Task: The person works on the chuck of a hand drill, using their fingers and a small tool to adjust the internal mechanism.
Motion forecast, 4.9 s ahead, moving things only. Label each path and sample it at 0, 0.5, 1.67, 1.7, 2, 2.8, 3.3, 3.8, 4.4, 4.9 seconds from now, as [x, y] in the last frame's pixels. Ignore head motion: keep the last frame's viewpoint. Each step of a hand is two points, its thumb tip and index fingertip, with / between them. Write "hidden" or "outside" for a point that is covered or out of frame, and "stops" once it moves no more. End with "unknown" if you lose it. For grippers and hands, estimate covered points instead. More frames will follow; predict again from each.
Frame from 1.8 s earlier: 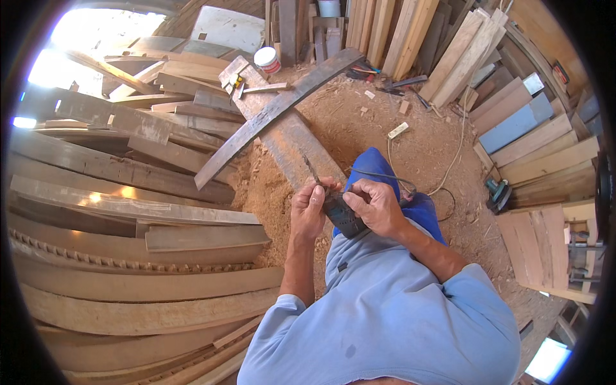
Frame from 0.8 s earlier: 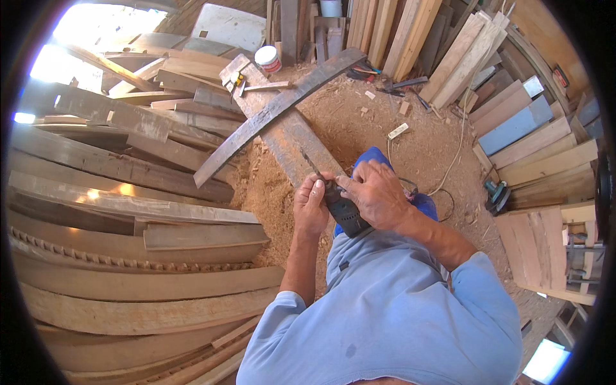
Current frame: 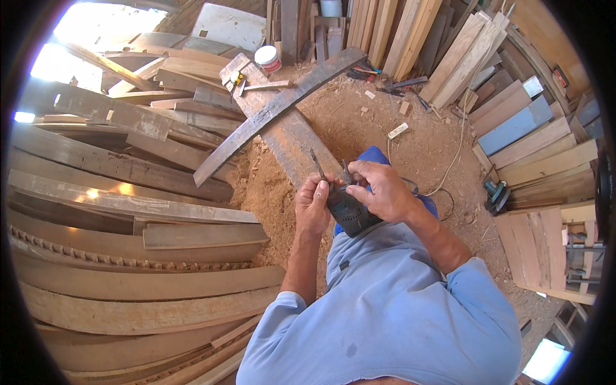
small metal chuck key: [347, 177] [348, 195] [342, 185] [342, 184] [345, 171] [350, 195] [349, 180] [353, 189] [355, 184] [342, 196]
right hand: [352, 189]/[351, 169] [356, 198]/[339, 184] [347, 191]/[343, 178] [346, 190]/[344, 179] [344, 178]/[351, 174] [345, 185]/[349, 199] [345, 185]/[361, 187] [350, 177]/[358, 198] [355, 184]/[356, 187] [345, 197]/[345, 187]

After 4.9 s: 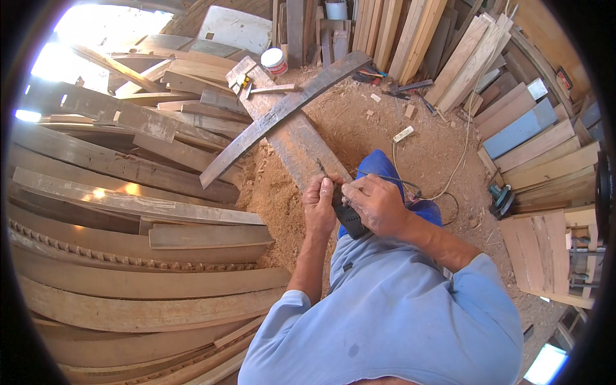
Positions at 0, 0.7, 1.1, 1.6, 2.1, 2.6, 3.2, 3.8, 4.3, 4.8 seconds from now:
dark electric drill with bit: [348, 216] [364, 220] [355, 215] [352, 212] [352, 213] [352, 214] [355, 216] [355, 222] [356, 218] [355, 212]
small metal chuck key: [346, 199] [362, 180] [363, 190] [368, 184] [353, 188] [346, 191] hidden hidden hidden [371, 171]
left hand: [327, 181]/[336, 178] [351, 185]/[345, 185] [329, 185]/[332, 182] [327, 187]/[337, 177] [330, 192]/[334, 177] [330, 193]/[333, 179] [342, 181]/[338, 179] [343, 185]/[340, 183] [342, 180]/[337, 179] [334, 190]/[345, 173]
right hand: [348, 200]/[349, 190] [358, 185]/[358, 194] [366, 191]/[358, 190] [369, 188]/[365, 172] [355, 194]/[352, 183] [354, 196]/[350, 185] [351, 183]/[353, 178] [350, 180]/[350, 180] [349, 183]/[348, 180] [377, 169]/[372, 167]

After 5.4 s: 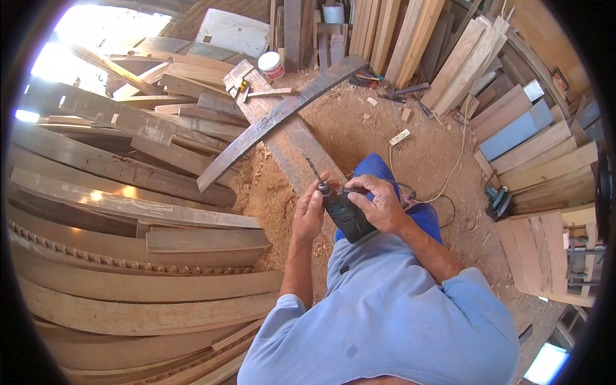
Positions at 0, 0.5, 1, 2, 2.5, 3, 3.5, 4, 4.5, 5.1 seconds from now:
dark electric drill with bit: [346, 216] [347, 217] [350, 215] [353, 219] [355, 217] [358, 210] [351, 212] [352, 212] [360, 217] [364, 221]
small metal chuck key: [352, 191] [348, 191] [350, 190] hidden hidden [374, 176] [361, 183] [353, 184] [354, 177] [363, 173]
left hand: [322, 191]/[327, 177] [322, 192]/[334, 183] [326, 191]/[329, 184] [346, 173]/[329, 168] [345, 170]/[332, 164] [333, 181]/[343, 171] [325, 185]/[333, 178] [327, 185]/[340, 179] [353, 179]/[346, 177] [360, 183]/[352, 181]
right hand: [352, 196]/[350, 188] [347, 195]/[347, 188] [351, 196]/[348, 187] [351, 177]/[358, 180] [356, 173]/[351, 168] [374, 182]/[373, 173] [359, 188]/[359, 179] [357, 190]/[355, 178] [362, 176]/[358, 177] [364, 171]/[362, 187]

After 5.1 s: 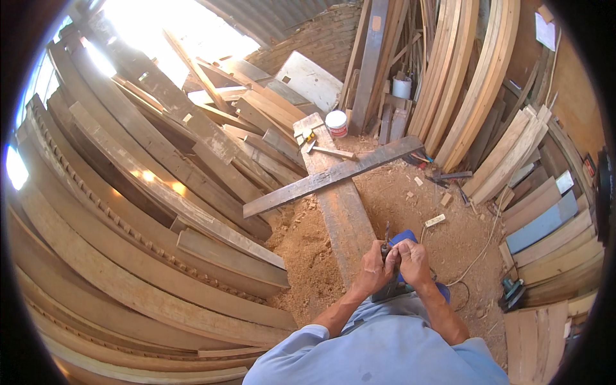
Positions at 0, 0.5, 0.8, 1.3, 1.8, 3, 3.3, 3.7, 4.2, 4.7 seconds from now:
small metal chuck key: [399, 243] [405, 243] [401, 245] [392, 251] [388, 252] hidden hidden [397, 249] [391, 249] [390, 249]
left hand: [394, 251]/[388, 248] [375, 246]/[377, 230] [376, 248]/[374, 232] [368, 243]/[377, 237] [374, 253]/[372, 245] [393, 250]/[386, 248] [390, 248]/[384, 246] [370, 247]/[380, 239] [365, 245]/[372, 241] [364, 245]/[378, 243]
right hand: [400, 242]/[395, 255] [412, 239]/[407, 238] [401, 248]/[400, 242] [392, 255]/[394, 247] [390, 255]/[391, 247] [397, 246]/[393, 249] [394, 243]/[389, 247] [398, 252]/[398, 244] [389, 253]/[391, 246] [388, 254]/[390, 246]

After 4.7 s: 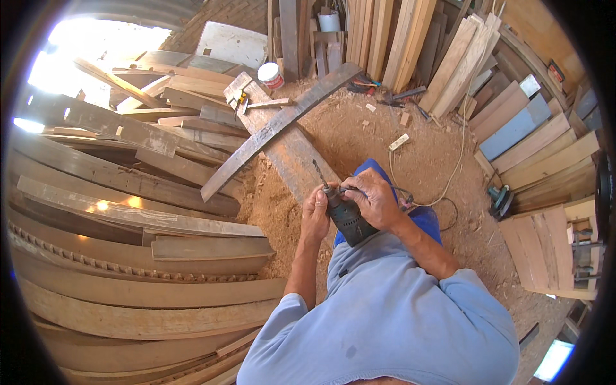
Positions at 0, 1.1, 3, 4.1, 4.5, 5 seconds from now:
dark electric drill with bit: [348, 219] [359, 223] [348, 219] [358, 228] [360, 231] [351, 227]
left hand: [320, 191]/[336, 184] [355, 185]/[345, 184] [319, 191]/[334, 185] [348, 186]/[339, 191] [348, 187]/[340, 188] [337, 184]/[332, 186]
right hand: [348, 194]/[346, 185] [357, 178]/[353, 186] [349, 194]/[344, 184] [348, 185]/[345, 184] [353, 186]/[344, 186] [346, 183]/[339, 182]

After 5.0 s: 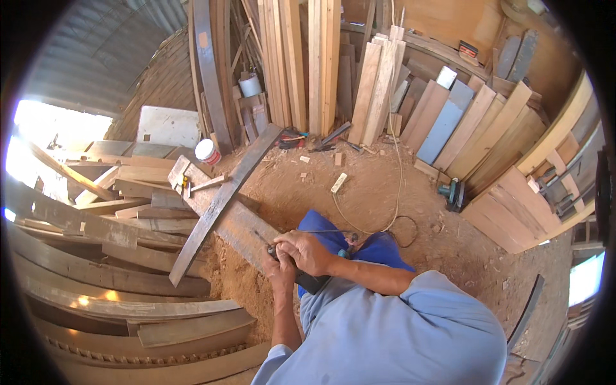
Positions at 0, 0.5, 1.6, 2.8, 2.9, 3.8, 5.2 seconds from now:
small metal chuck key: hidden [291, 242] [288, 251] hidden hidden [298, 244] [273, 254]
left hand: [281, 245]/[278, 248] [271, 259]/[276, 250] [270, 258]/[277, 248] [289, 243]/[285, 243] [289, 243]/[286, 243] [267, 254]/[268, 245] [265, 258]/[272, 248]
right hand: [285, 243]/[280, 244] [291, 245]/[286, 236] [291, 255]/[286, 248] [287, 246]/[290, 246] [287, 245]/[290, 246] [301, 247]/[298, 240] [284, 257]/[277, 252]

